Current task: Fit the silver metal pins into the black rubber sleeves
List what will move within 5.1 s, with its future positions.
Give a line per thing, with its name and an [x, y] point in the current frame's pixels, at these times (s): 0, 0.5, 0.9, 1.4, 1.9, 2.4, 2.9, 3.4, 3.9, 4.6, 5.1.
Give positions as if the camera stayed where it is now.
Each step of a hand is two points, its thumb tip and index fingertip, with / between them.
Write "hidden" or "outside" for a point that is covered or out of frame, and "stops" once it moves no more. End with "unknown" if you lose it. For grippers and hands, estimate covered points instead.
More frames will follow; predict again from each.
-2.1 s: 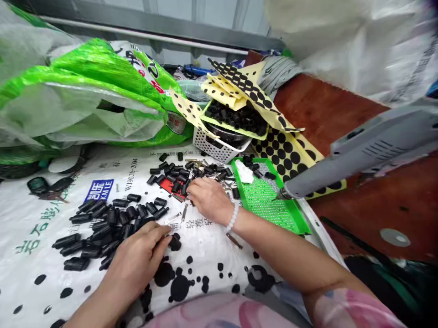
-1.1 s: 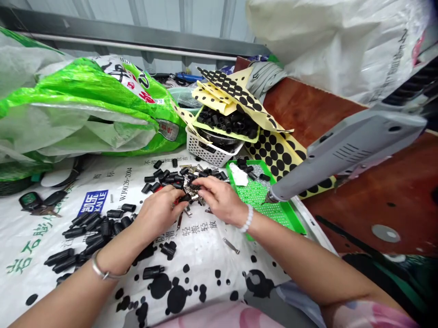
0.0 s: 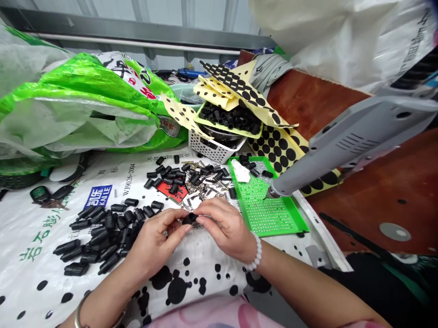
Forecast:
black rubber sleeve: [190, 219] [188, 220] [187, 232] [187, 259] [186, 240] [183, 237] [143, 232] [134, 231] [122, 236] hidden hidden
black rubber sleeve: hidden hidden hidden hidden [147, 184] [147, 184] [147, 184] [147, 184] [147, 184] [147, 182] [187, 217]
small metal pin: hidden hidden hidden hidden hidden hidden hidden hidden hidden [214, 188] [208, 197]
left hand: [188, 225]/[188, 217] [186, 225]/[187, 215] [185, 236]/[189, 229] [186, 260]/[188, 262] [184, 244]/[187, 237] [181, 243]/[185, 233] [150, 240]/[151, 227] [134, 239]/[132, 227] [129, 239]/[128, 227] [150, 185]/[149, 183] [183, 226]/[186, 213]
right hand: [201, 217]/[193, 215] [198, 221]/[199, 224] [198, 235]/[197, 237] [197, 263]/[192, 262] [197, 238]/[194, 240] [194, 236]/[192, 236] [207, 213]/[202, 208] [213, 193]/[214, 200] [204, 192]/[204, 197] [216, 192]/[216, 189] [209, 206]/[203, 190]

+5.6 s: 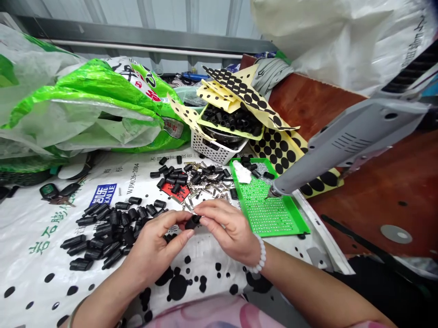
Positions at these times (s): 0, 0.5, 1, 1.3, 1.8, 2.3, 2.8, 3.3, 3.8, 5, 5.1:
black rubber sleeve: [192, 222] [190, 225] [191, 233] [190, 232] [173, 235] [168, 237] [175, 232] [165, 234] [171, 228] [175, 242] [176, 242]
left hand: [190, 229]/[192, 217] [186, 232]/[192, 219] [187, 237]/[196, 228] [186, 240]/[193, 227] [171, 242]/[175, 229] [170, 240]/[173, 226] [175, 238]/[175, 226] [164, 241]/[166, 228] [171, 238]/[173, 223] [171, 247]/[179, 234] [170, 248]/[179, 234]
right hand: [204, 219]/[192, 214] [203, 225]/[198, 225] [204, 236]/[199, 236] [201, 232]/[197, 233] [234, 191]/[231, 192] [229, 196]/[224, 194] [199, 205]/[198, 203] [224, 176]/[224, 182] [179, 219]/[175, 216] [187, 241]/[189, 246] [185, 240]/[189, 243]

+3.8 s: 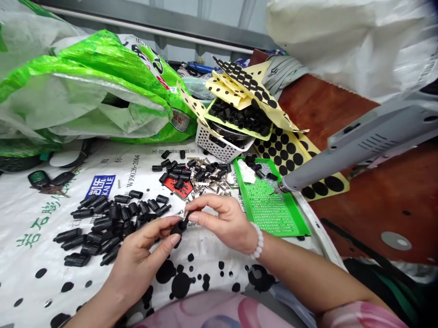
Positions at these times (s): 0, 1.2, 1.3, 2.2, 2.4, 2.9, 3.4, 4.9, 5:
black rubber sleeve: [179, 227] [182, 240] [183, 241] [177, 229] [182, 238] [181, 244] [174, 246] [172, 250] [171, 249]
small metal pin: [186, 218] hidden hidden [188, 232] hidden hidden hidden [183, 243] [183, 242]
left hand: [177, 236]/[178, 221] [176, 245]/[185, 232] [176, 246]/[185, 232] [178, 231]/[177, 219] [182, 235]/[182, 231] [178, 246]/[180, 239] [173, 252]/[176, 240] [175, 251]/[182, 240] [175, 252]/[182, 241]
right hand: [189, 218]/[185, 214] [193, 239]/[195, 245] [191, 239]/[194, 241] [189, 239]/[188, 240] [188, 247]/[190, 248] [190, 252]/[197, 260] [183, 250]/[190, 256] [185, 247]/[187, 253] [184, 248]/[186, 252]

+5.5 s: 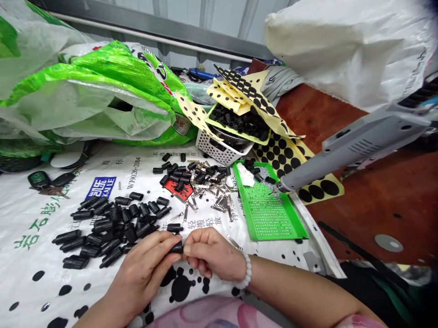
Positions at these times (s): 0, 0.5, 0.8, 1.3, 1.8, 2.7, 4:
black rubber sleeve: [177, 248] [171, 242] [163, 241] [168, 247] [172, 249] [182, 238] [186, 235]
small metal pin: [187, 238] [190, 231] [192, 227] [186, 235] [181, 242] hidden hidden
left hand: [176, 255]/[181, 240] [169, 246]/[175, 235] [156, 247]/[162, 233] [167, 250]/[172, 240] [170, 253]/[177, 241] [176, 242]/[177, 232] [175, 237]/[173, 235]
right hand: [184, 251]/[187, 256] [181, 240]/[185, 254] [193, 229]/[195, 237] [178, 249]/[180, 252] [184, 248]/[186, 254] [182, 250]/[180, 233] [188, 242]/[181, 228]

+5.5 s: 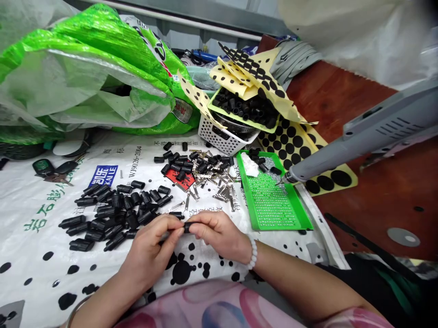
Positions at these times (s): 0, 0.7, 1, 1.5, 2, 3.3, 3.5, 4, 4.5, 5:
black rubber sleeve: hidden hidden hidden hidden hidden [202, 195] [204, 198] [200, 216] [124, 230] [168, 230]
dark ridged pin: hidden hidden hidden hidden hidden [218, 194] [221, 197] [226, 204] [203, 226] [199, 223]
left hand: [180, 230]/[182, 231] [172, 231]/[178, 223] [177, 234]/[183, 225] [176, 233]/[182, 226] [160, 225]/[164, 216] [199, 201]/[203, 190] [202, 204]/[205, 193] [197, 223]/[200, 210] [126, 240]/[120, 229] [167, 241]/[168, 226]
right hand: [190, 227]/[183, 231] [190, 242]/[191, 228] [190, 236]/[188, 227] [190, 232]/[190, 222] [201, 186]/[201, 191] [226, 197]/[224, 191] [228, 200]/[226, 193] [234, 205]/[232, 203] [208, 226]/[208, 221] [209, 227]/[206, 226]

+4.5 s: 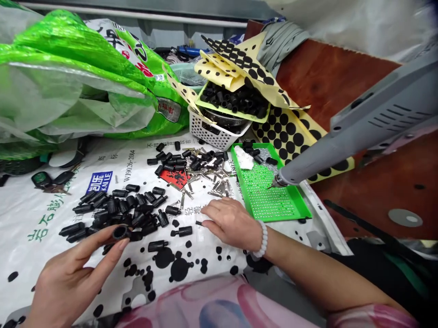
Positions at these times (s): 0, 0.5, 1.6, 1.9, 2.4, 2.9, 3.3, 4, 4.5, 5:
black rubber sleeve: [120, 233] [162, 231] [168, 231] [170, 232] [172, 233] [174, 233] [176, 232] [175, 237] [175, 254] [175, 235]
dark ridged pin: [199, 223] [193, 221] [177, 230] hidden hidden hidden hidden hidden hidden hidden
left hand: [122, 243]/[117, 232] [161, 241]/[162, 226] [165, 236]/[173, 224] [167, 238]/[177, 229] [169, 237]/[180, 228] [171, 237]/[184, 229] [169, 237]/[180, 224] [171, 241]/[181, 232] [171, 245]/[178, 260] [169, 236]/[178, 230]
right hand: [204, 223]/[204, 218] [203, 224]/[200, 224] [181, 230]/[178, 231] [184, 232]/[178, 232] [185, 231]/[182, 233] [187, 232]/[185, 236] [185, 229]/[191, 239] [187, 237]/[187, 242] [184, 259]/[184, 256] [186, 232]/[186, 235]

